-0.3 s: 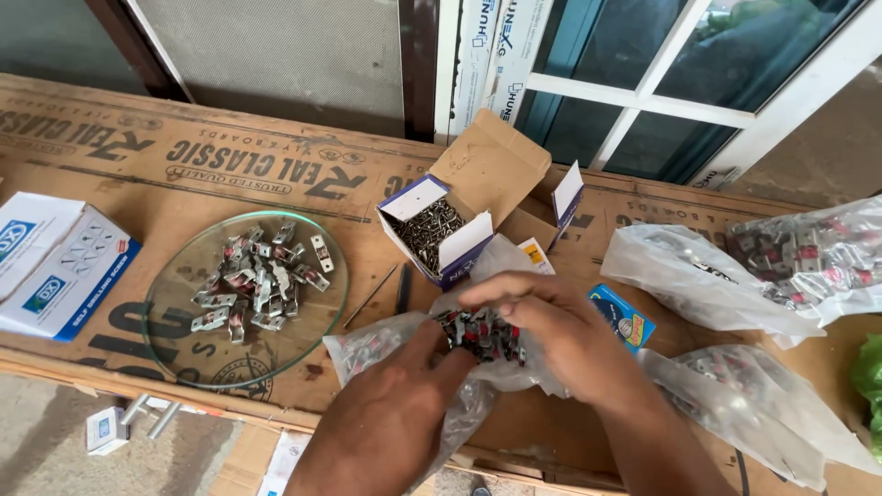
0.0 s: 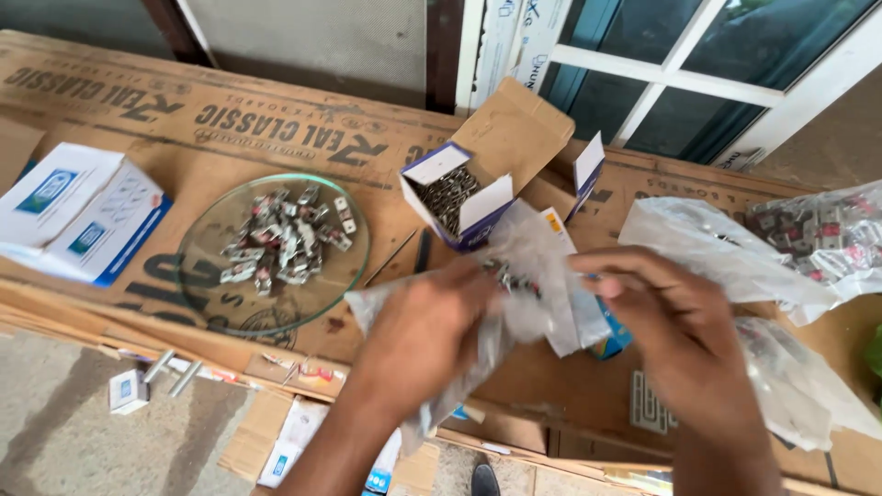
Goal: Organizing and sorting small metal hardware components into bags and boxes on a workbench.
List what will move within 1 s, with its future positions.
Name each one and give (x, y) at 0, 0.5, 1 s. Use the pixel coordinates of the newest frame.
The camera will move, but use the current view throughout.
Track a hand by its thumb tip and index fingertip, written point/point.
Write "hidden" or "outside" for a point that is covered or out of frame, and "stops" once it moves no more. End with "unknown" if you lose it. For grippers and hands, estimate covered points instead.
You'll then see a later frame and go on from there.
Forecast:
clear plastic bag of small metal parts: (507, 292) (495, 294) (498, 314)
left hand: (476, 326)/(490, 297) (436, 349)/(471, 319) (436, 332)/(461, 300)
right hand: (597, 288)/(568, 271) (515, 240)/(540, 244) (522, 191)/(543, 204)

